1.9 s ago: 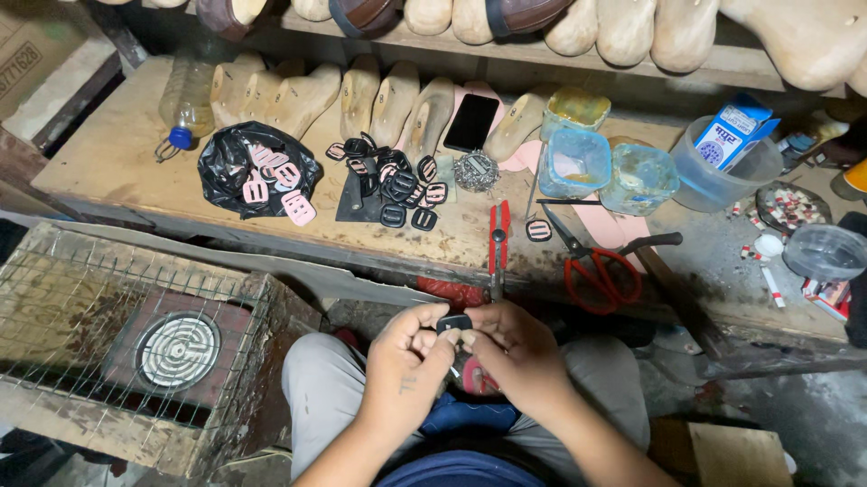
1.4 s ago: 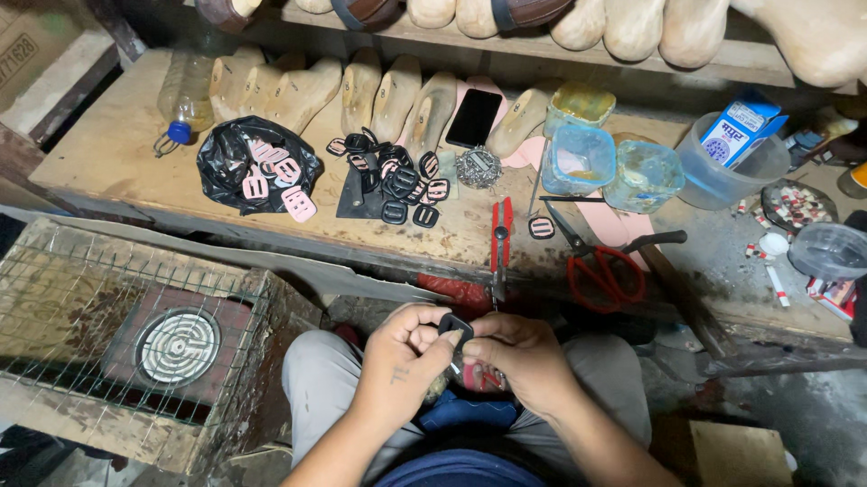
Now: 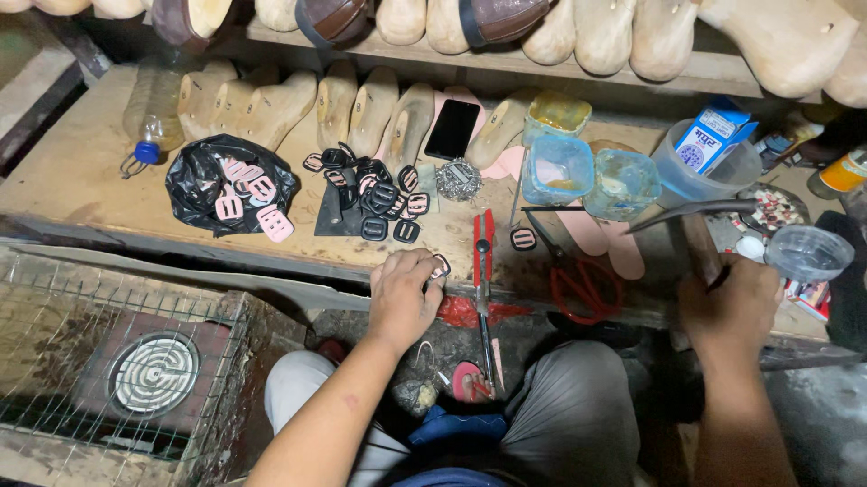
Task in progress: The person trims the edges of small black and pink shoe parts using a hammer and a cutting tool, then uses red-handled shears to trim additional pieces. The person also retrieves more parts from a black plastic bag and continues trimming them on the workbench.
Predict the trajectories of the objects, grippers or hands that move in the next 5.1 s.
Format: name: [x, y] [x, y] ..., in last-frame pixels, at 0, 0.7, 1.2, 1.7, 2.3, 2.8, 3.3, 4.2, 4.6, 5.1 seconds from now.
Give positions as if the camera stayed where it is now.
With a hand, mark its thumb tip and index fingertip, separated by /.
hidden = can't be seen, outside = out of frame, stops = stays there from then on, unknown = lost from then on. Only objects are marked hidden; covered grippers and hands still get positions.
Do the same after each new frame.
black and pink buckle: [439, 266] [436, 267] [437, 266] [416, 260] [438, 318] [441, 321] [442, 337] [431, 347] [424, 332] [441, 339]
cobbler's hammer with wooden handle: [702, 243] [474, 271] [470, 262] [540, 292] [508, 412] [519, 420] [489, 420] [504, 394] [495, 413] [483, 401]
left hand: [437, 283]/[439, 265] [437, 283]/[421, 246] [439, 284]/[414, 238] [408, 259]/[414, 253] [433, 327]/[442, 304] [430, 322]/[443, 299] [433, 344]/[450, 326] [432, 353]/[442, 335] [421, 339]/[428, 321] [429, 354]/[452, 326]
right hand: [689, 270]/[712, 266] [475, 294]/[474, 254] [475, 292]/[477, 253] [526, 309]/[541, 277] [472, 383]/[471, 338] [491, 384]/[476, 339] [470, 392]/[460, 350] [475, 386]/[469, 347] [470, 394]/[459, 348] [463, 386]/[460, 345]

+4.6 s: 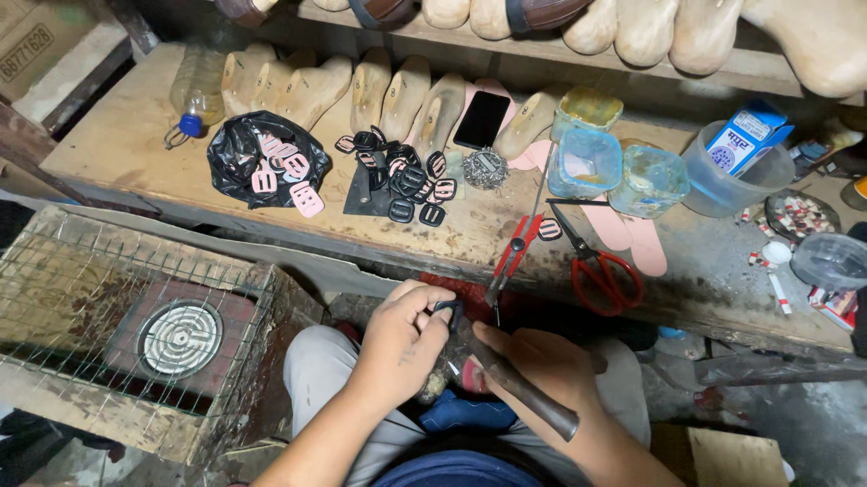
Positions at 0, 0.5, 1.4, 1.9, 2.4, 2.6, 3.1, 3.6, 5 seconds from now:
black and pink buckle: [446, 313] [463, 319] [464, 243] [462, 243] [463, 245] [463, 244] [462, 242] [464, 245] [476, 302]
cobbler's hammer with wooden handle: [519, 383] [504, 375] [515, 234] [496, 238] [489, 238] [489, 236] [493, 229] [495, 222] [523, 365]
left hand: [442, 319]/[449, 302] [451, 333]/[474, 308] [452, 272]/[459, 257] [456, 280]/[460, 256] [455, 281]/[459, 258] [454, 281]/[459, 258] [458, 286]/[466, 252] [459, 292]/[464, 253] [465, 309]/[473, 297]
right hand: [487, 376]/[480, 329] [480, 369]/[479, 329] [501, 244]/[504, 240] [491, 247]/[486, 237] [483, 251]/[483, 242] [489, 253]/[486, 243] [488, 243]/[487, 236] [489, 235]/[492, 225] [509, 356]/[508, 346]

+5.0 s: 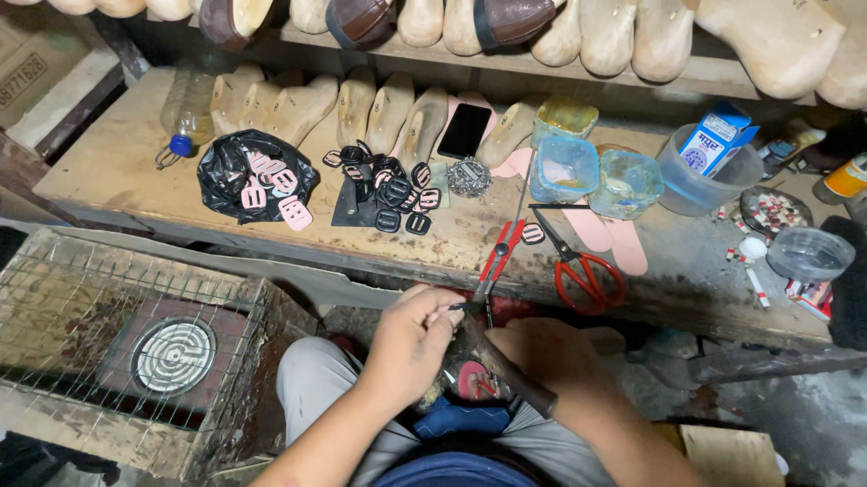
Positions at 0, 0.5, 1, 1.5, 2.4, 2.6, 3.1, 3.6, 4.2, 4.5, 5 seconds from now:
black and pink buckle: [462, 307] [473, 339] [466, 358] [458, 347] [450, 329] [422, 282] [445, 271] [447, 262] [449, 259] [448, 259] [446, 294]
cobbler's hammer with wooden handle: [511, 368] [558, 348] [534, 354] [521, 358] [525, 338] [499, 305] [474, 249] [482, 249] [482, 254] [513, 263] [522, 330]
left hand: [451, 314]/[460, 302] [449, 354]/[469, 341] [443, 384]/[470, 343] [450, 368]/[453, 329] [432, 333]/[438, 310] [417, 279]/[417, 268] [435, 272]/[425, 270] [441, 266]/[436, 270] [432, 269]/[434, 256] [439, 274]/[450, 252] [442, 295]/[450, 279]
right hand: [497, 359]/[496, 350] [508, 331]/[499, 312] [483, 350]/[486, 332] [479, 349]/[482, 336] [484, 331]/[480, 334] [493, 322]/[501, 298] [471, 271]/[461, 248] [481, 273]/[472, 250] [475, 274]/[475, 256] [515, 280]/[511, 249] [497, 338]/[502, 321]

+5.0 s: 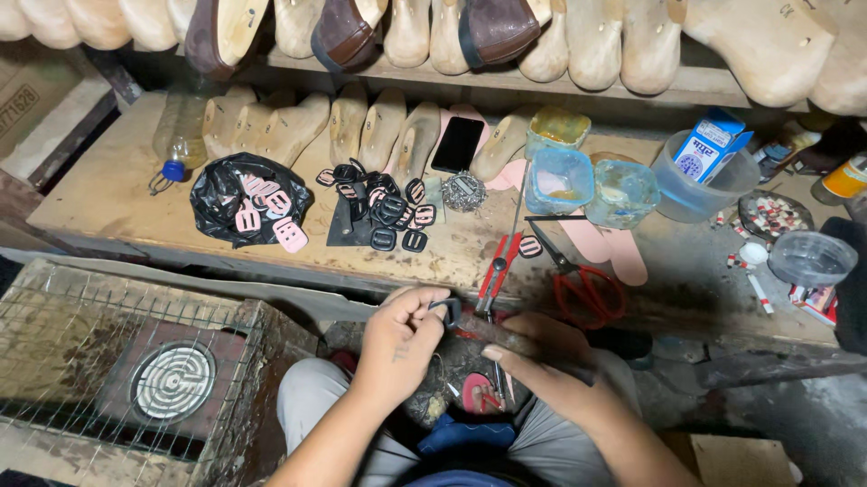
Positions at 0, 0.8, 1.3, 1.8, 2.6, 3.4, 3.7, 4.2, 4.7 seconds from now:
black and pink buckle: [444, 311] [445, 324] [470, 350] [476, 367] [458, 325] [440, 279] [441, 277] [454, 314] [447, 318]
cobbler's hammer with wooden handle: [522, 346] [501, 397] [539, 362] [525, 394] [524, 334] [475, 265] [498, 272] [584, 267] [581, 265]
left hand: [440, 313]/[447, 297] [441, 330]/[444, 310] [456, 364]/[462, 355] [463, 369]/[468, 361] [443, 330]/[447, 306] [435, 282]/[421, 283] [435, 281]/[425, 273] [440, 332]/[440, 324] [425, 322]/[416, 312]
right hand: [497, 355]/[502, 337] [476, 398]/[492, 384] [489, 363]/[486, 345] [487, 373]/[488, 366] [490, 329]/[489, 302] [470, 282]/[466, 268] [487, 282]/[481, 258] [570, 286]/[575, 259] [555, 286]/[557, 268]

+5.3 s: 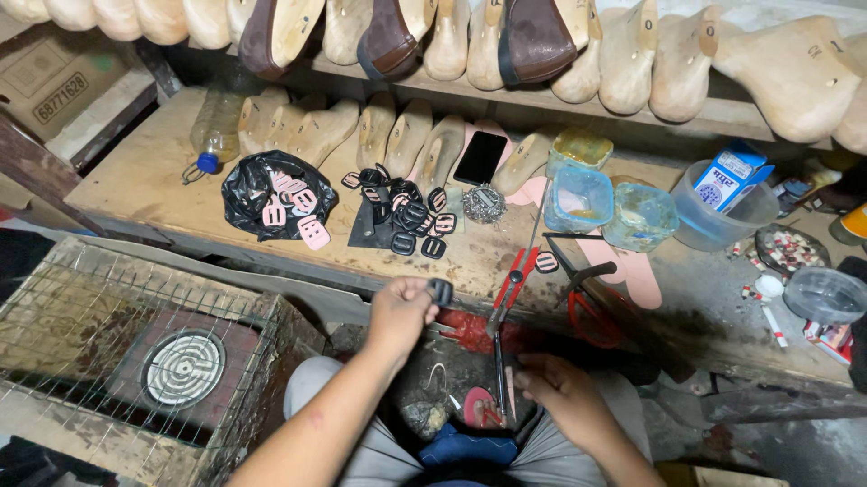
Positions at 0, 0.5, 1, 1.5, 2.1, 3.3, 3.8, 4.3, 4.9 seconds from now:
black and pink buckle: [439, 292] [393, 249] hidden hidden hidden hidden hidden hidden hidden
left hand: [431, 290]/[434, 285] [394, 255]/[388, 242] [405, 261]/[390, 241] [383, 213]/[377, 202] [331, 259]/[322, 252] [306, 198]/[319, 178] [296, 178]/[282, 175] [295, 194]/[267, 207] [463, 264]/[446, 270]
right hand: [525, 378]/[520, 363] [562, 400]/[569, 389] [569, 385]/[573, 380] [565, 386]/[571, 383] [558, 372]/[567, 369] unknown

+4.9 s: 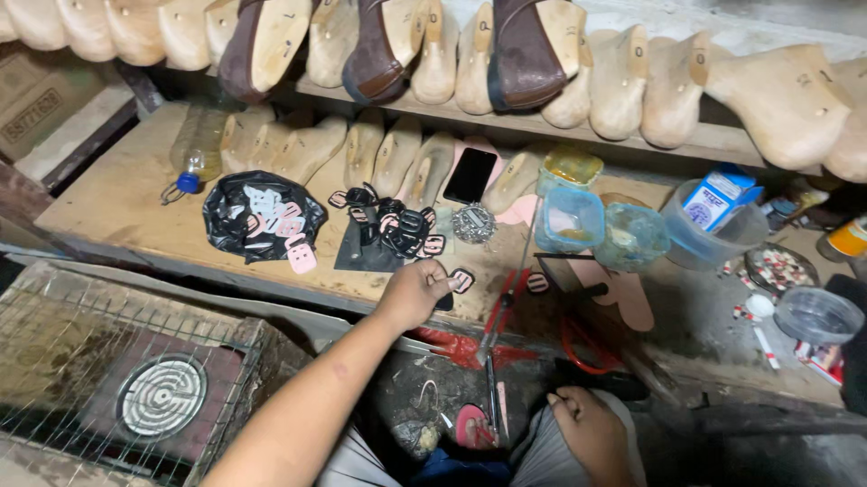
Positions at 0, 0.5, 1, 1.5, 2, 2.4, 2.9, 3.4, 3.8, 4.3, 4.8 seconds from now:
black plastic bag of buckle parts: [263, 214] [263, 214] [265, 214] [248, 209] [250, 214] [249, 215] [249, 222] [241, 211] [252, 212] stops
black and pink buckle: [461, 280] [487, 280] stops
black leather-covered square piece: [443, 299] [460, 292] stops
small bunch of black and pink buckle pieces: hidden hidden hidden hidden hidden hidden hidden hidden [185, 202] [215, 241] [287, 263]
left hand: [453, 282]/[437, 289] [435, 270]/[437, 259] [254, 233]/[236, 211] [241, 234]/[217, 190] [231, 229]/[216, 195] [229, 244]/[228, 195] [230, 249]/[215, 214] [226, 198]/[205, 186] [176, 183]/[190, 190] [215, 239]/[215, 233] [277, 276]/[272, 253]
right hand: [548, 399]/[558, 395] [549, 399]/[557, 392] [542, 375]/[556, 377] unknown

